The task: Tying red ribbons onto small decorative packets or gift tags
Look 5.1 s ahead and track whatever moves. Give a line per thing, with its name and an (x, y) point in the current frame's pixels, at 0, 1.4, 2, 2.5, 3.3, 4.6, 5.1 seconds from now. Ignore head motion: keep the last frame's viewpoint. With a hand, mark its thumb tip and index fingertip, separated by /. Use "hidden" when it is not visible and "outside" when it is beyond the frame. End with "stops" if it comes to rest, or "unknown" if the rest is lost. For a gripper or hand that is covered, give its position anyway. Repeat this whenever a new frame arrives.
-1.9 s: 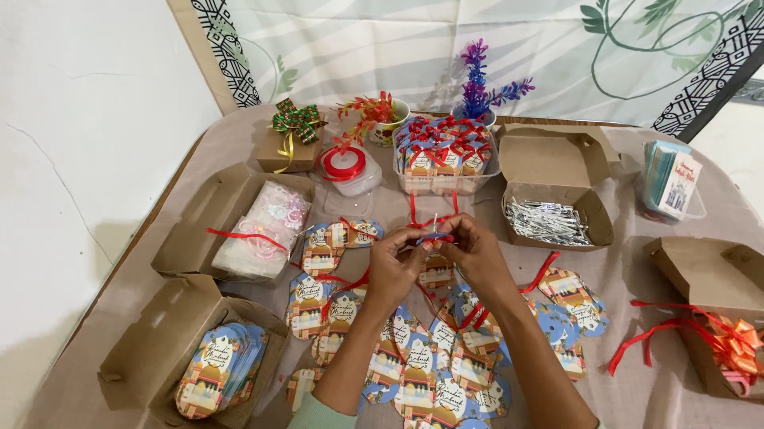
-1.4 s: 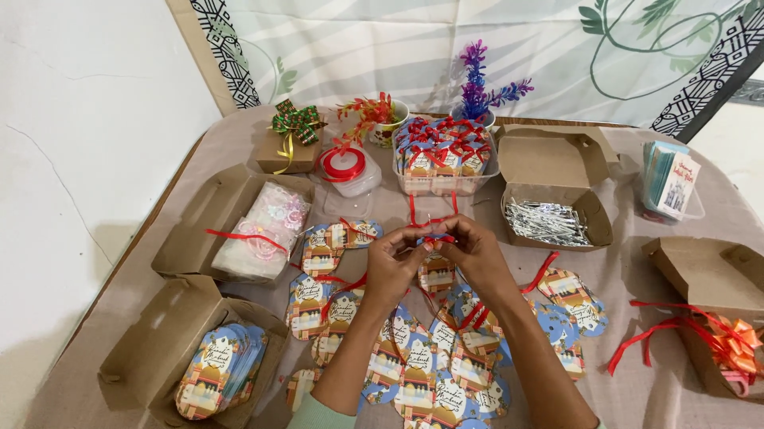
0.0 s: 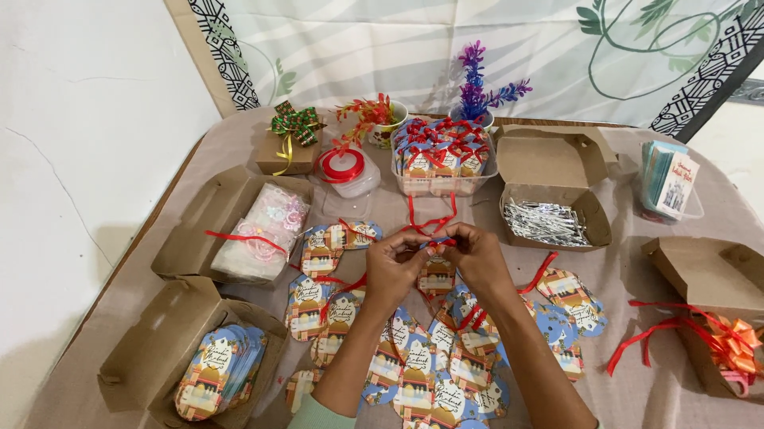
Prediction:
printed gift tag with red bow: (436, 267) (437, 264) (437, 264) (437, 262) (432, 259) (425, 238) (422, 233)
left hand: (435, 249)/(432, 237) (436, 245)/(430, 232) (433, 248)/(426, 232) (428, 241)/(422, 231) (421, 237)/(419, 234) (422, 243)/(415, 245) (419, 237)/(410, 242)

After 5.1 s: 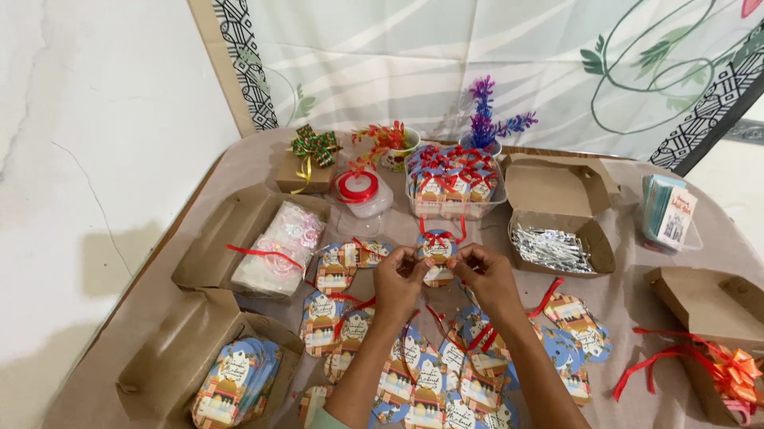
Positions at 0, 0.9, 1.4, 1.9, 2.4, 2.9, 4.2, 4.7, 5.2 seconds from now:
printed gift tag with red bow: (438, 256) (434, 179) (431, 179) (432, 186) stops
red ribbon piece: (463, 230) (463, 230) (463, 230) (463, 230) (457, 248) (434, 250) (454, 260) (436, 271) (438, 269)
left hand: (433, 259)/(424, 263) (417, 248)/(417, 258) (418, 250)/(418, 257) (417, 247)/(418, 254) (410, 248)/(412, 252) (413, 249)/(416, 236) (439, 281)/(441, 279) (431, 288)/(437, 289) (427, 263)/(429, 268)
right hand: (449, 264)/(451, 266) (460, 186)/(453, 195) (472, 186)/(461, 194) (486, 232)/(480, 230) (454, 256)/(452, 251) (447, 264)/(443, 263) (472, 248)/(463, 245) (441, 267)/(436, 274) (446, 276)/(443, 280)

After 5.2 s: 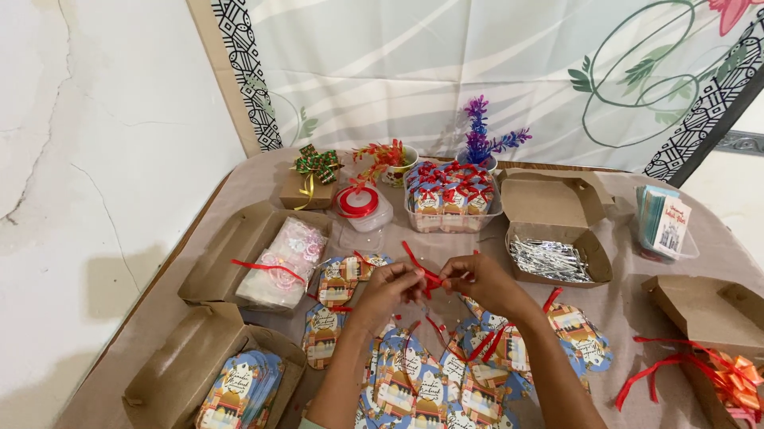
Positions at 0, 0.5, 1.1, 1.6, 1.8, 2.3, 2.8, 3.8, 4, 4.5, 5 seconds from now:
red ribbon piece: (434, 279) (407, 290) (420, 314) stops
red ribbon piece: hidden (446, 277) (437, 260) (416, 264) (427, 272) (443, 267) (434, 269) (427, 277) (424, 278) (420, 279) (421, 287)
left hand: (423, 274)/(426, 279) (413, 263)/(408, 272) (428, 274)/(423, 263) (406, 257)/(404, 263) (402, 257)/(402, 257) (432, 280)/(431, 285) (418, 269)/(415, 275) (405, 258)/(407, 263) stops
right hand: (443, 286)/(440, 290) (456, 279)/(451, 275) (449, 271)/(442, 268) (439, 285)/(437, 286) (441, 279)/(442, 283) (453, 268)/(451, 270) (450, 261)/(445, 262) (429, 285)/(430, 288) (428, 294)/(429, 296) (435, 264)/(435, 264) (419, 283)/(422, 276)

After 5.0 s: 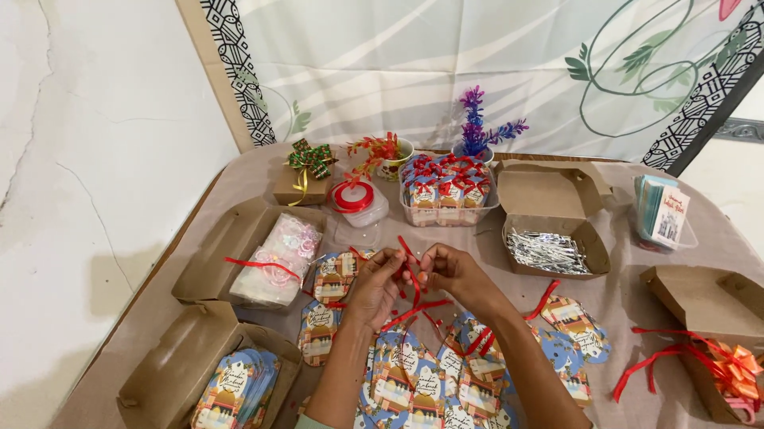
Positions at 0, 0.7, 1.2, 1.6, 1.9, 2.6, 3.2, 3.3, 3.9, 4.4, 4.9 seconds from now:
red ribbon piece: (415, 284) (424, 309) stops
red ribbon piece: (407, 249) (418, 265) (427, 250) (433, 262) (430, 270) (428, 265) (421, 265) (419, 266) (421, 258) stops
left hand: (399, 252)/(401, 257) (406, 254)/(403, 261) (411, 262)/(413, 251) (419, 261)/(427, 271) (429, 270)/(428, 278) (416, 259)/(420, 262) (401, 251)/(399, 259) (403, 252)/(401, 259) (413, 260)/(412, 258) stops
right hand: (416, 278)/(419, 271) (439, 278)/(441, 274) (446, 259)/(445, 258) (448, 264)/(445, 267) (435, 269)/(430, 261) (443, 279)/(439, 275) (432, 266)/(436, 271) (434, 262)/(436, 268) (420, 265)/(419, 256) (419, 262)/(421, 256) (422, 263)/(429, 247)

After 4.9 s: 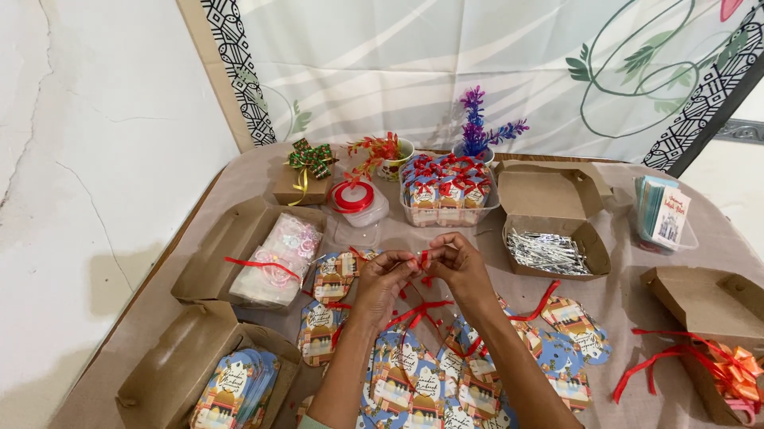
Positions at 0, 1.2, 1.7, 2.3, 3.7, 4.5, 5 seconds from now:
right hand: (422, 263)/(429, 247) (414, 264)/(412, 258) (417, 263)/(413, 257) (424, 264)/(419, 258) stops

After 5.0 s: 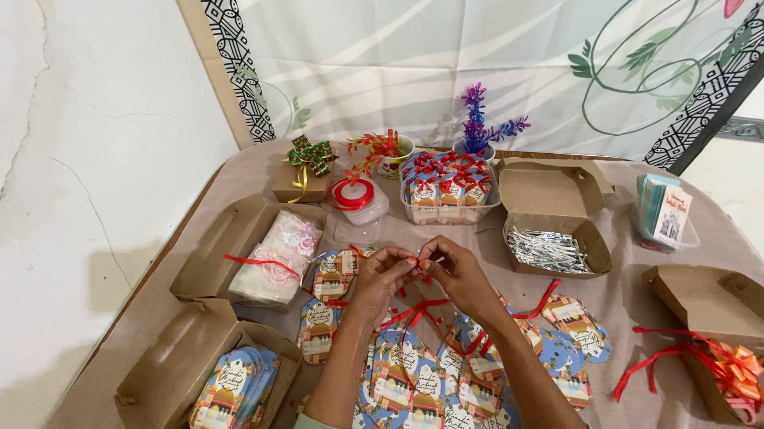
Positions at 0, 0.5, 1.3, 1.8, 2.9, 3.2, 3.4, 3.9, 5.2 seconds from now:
red ribbon piece: (417, 307) (417, 307) (417, 307) (415, 312) (438, 290) (440, 291) (434, 295) (424, 288) (424, 288)
red ribbon piece: (426, 311) (426, 311) (426, 311) (431, 309) (431, 274) (435, 274) (433, 275) (416, 264) (418, 264)
left hand: (417, 262)/(411, 254) (418, 261)/(413, 253) (417, 267)/(415, 252) (407, 260)/(408, 254) (434, 279)/(436, 267) (437, 285)/(433, 275) (438, 284)/(433, 276) (407, 255)/(402, 255) (405, 252)/(400, 261)
right hand: (420, 262)/(418, 261) (420, 266)/(419, 262) (437, 287)/(434, 282) (435, 313)/(428, 297) (445, 300)/(435, 287) (440, 292)/(435, 284) (437, 294)/(435, 292) (440, 284)/(433, 280) (426, 273)/(426, 275)

